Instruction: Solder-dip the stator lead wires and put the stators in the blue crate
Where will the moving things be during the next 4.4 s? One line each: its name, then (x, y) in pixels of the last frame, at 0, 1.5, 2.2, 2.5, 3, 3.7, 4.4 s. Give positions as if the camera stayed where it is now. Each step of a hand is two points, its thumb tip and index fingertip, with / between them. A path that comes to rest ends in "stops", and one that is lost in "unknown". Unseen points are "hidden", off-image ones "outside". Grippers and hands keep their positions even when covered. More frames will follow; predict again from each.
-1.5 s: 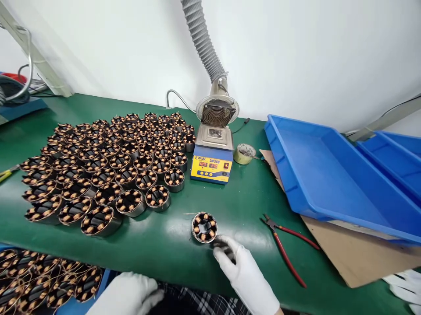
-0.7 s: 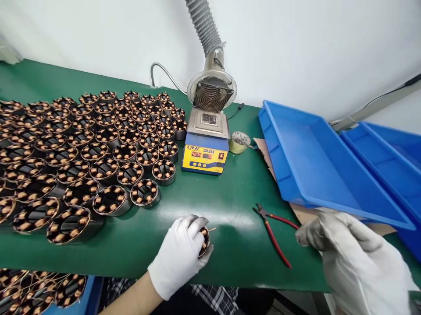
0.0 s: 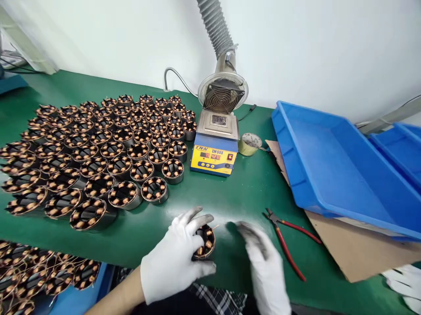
round metal stator with copper windings and lead wires: (203, 243) (223, 243) (204, 240) stops
left hand: (212, 267)/(210, 249) (211, 260)/(219, 223) (204, 202)/(208, 207) (199, 216)/(200, 210) (202, 212)/(201, 200) (204, 213)/(202, 207) (207, 207)/(205, 206)

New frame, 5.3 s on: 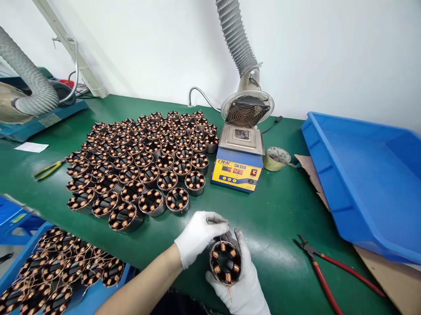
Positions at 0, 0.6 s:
left hand: (231, 226)/(228, 224) (226, 231)/(223, 235)

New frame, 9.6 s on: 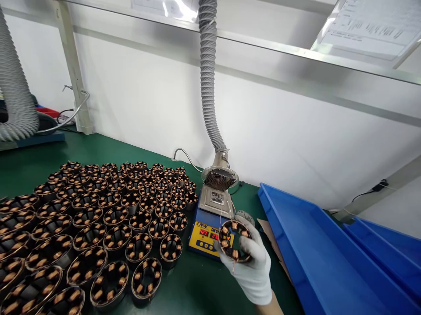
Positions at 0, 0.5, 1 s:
round metal stator with copper windings and lead wires: (235, 241) (237, 265) (240, 301)

